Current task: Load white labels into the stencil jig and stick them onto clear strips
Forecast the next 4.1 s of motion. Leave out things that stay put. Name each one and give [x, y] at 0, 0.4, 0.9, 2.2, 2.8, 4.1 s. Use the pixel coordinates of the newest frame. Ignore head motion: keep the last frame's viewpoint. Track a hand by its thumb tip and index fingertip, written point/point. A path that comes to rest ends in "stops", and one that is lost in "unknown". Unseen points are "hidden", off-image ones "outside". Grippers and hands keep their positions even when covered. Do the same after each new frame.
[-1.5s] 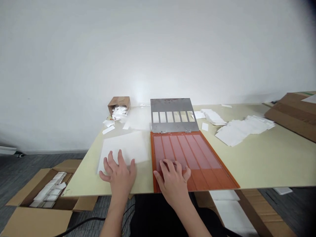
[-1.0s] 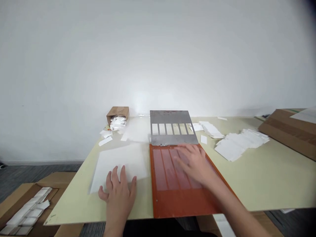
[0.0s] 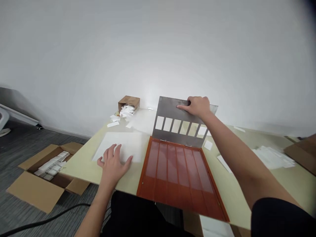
slotted metal stencil lid: [183, 122] [178, 145] [174, 162] [177, 173] stops
small bunch of white labels: hidden hidden hidden hidden [207, 133] [214, 139]
left hand: [129, 155]/[121, 146] [130, 156]/[122, 145] [130, 156]/[123, 144] [156, 129]/[155, 125] [156, 134]/[157, 130] [157, 135]/[158, 130]
right hand: [177, 107]/[188, 107] [182, 151]/[189, 144] [178, 176]/[186, 174] [191, 170]/[194, 168] unknown

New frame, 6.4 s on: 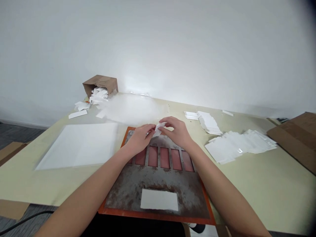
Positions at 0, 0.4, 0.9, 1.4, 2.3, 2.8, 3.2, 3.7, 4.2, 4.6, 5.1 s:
small bunch of white labels: [159, 129] [157, 129] [156, 131] [157, 131] [156, 131] [156, 131] [157, 131] [158, 131] [158, 131] [164, 135] [165, 138]
white rectangular label: hidden hidden hidden [177, 140] [190, 159] [191, 159] [190, 159] stops
left hand: [154, 131]/[157, 130] [153, 132]/[157, 125] [154, 133]/[158, 126] [155, 133]/[157, 125] [150, 132]/[150, 125] [149, 132]/[150, 125] [150, 132]/[150, 125] [151, 132]/[151, 126] [151, 132]/[151, 126] [155, 135]/[156, 130] [160, 141]/[160, 133]
right hand: [160, 127]/[159, 124] [159, 130]/[160, 124] [162, 131]/[161, 131] [182, 135]/[183, 133] [191, 152]/[191, 150] [191, 152]/[191, 151] [191, 152]/[191, 152] [190, 152]/[189, 151] [190, 154]/[189, 152] [184, 143]/[179, 137] [171, 144]/[164, 135]

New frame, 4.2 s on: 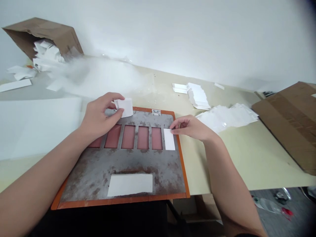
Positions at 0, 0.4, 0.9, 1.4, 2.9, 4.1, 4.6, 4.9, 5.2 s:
small bunch of white labels: [125, 107] [133, 113] [134, 116] [134, 113] [134, 113] [135, 113] [140, 125] [139, 127] [137, 119]
white rectangular label: [169, 139] [168, 147] stops
white rectangular label: hidden hidden hidden [155, 128] [156, 139] stops
left hand: [122, 110]/[122, 101] [127, 113]/[130, 107] [132, 121]/[134, 110] [126, 114]/[133, 108] [126, 114]/[133, 107] [126, 114]/[133, 108] [133, 124]/[141, 120] [135, 126]/[142, 122] [131, 120]/[137, 114]
right hand: [171, 132]/[171, 131] [164, 121]/[159, 114] [148, 123]/[139, 112] [162, 119]/[164, 120] [158, 132]/[160, 129] [157, 130]/[152, 120] [152, 127]/[145, 120] [152, 125]/[149, 124] [153, 125]/[155, 122]

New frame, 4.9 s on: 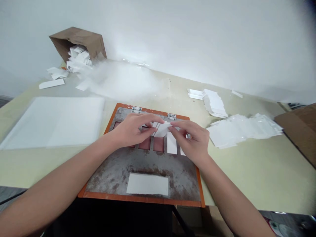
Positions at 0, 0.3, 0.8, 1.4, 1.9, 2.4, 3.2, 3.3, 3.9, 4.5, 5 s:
small bunch of white labels: [159, 129] [157, 121] [155, 119] [155, 118] [155, 118] [154, 118] [151, 117] [150, 117] [140, 112] stops
white rectangular label: hidden [166, 134] [160, 140] [160, 140] [160, 140] [157, 144] stops
left hand: [155, 128]/[162, 125] [152, 122]/[157, 116] [150, 119]/[154, 113] [150, 120]/[154, 112] [149, 119]/[154, 112] [148, 118]/[153, 111] [145, 116]/[151, 107] [145, 116]/[152, 109] [137, 108]/[142, 103] stops
right hand: [172, 129]/[169, 127] [173, 128]/[174, 126] [166, 131]/[167, 130] [165, 132]/[166, 130] [164, 131]/[165, 130] [164, 137]/[161, 133] [160, 113]/[158, 113] [158, 113]/[157, 114] [148, 128]/[150, 128] [148, 130]/[149, 129] [147, 135]/[149, 131]

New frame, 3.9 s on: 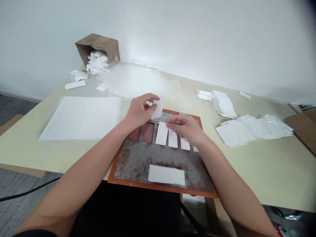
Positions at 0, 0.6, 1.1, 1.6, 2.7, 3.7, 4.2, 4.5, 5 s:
small bunch of white labels: [157, 110] [156, 112] [156, 111] [155, 111] [151, 125] [149, 134] stops
left hand: [155, 106]/[159, 102] [153, 106]/[158, 103] [153, 106]/[158, 103] [153, 106]/[158, 103] [151, 116]/[157, 112] [150, 120]/[154, 119] [150, 121]/[155, 121] [150, 121]/[155, 121] [149, 128]/[154, 122]
right hand: [165, 125]/[166, 125] [164, 126]/[164, 126] [163, 131]/[164, 128] [163, 133]/[163, 129] [156, 116]/[157, 115] [153, 125]/[152, 124] [153, 125]/[152, 124] [153, 125]/[152, 124] [153, 126]/[152, 126]

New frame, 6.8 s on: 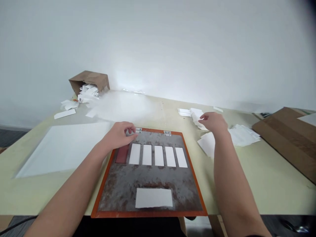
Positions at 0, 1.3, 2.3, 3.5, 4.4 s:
thin stack of white labels: [185, 113] [185, 113] [182, 113] [180, 111] [169, 114]
right hand: [201, 122]/[200, 120] [184, 112]/[187, 110] [181, 109]/[185, 107] [181, 114]/[182, 110] [170, 117]/[170, 114]

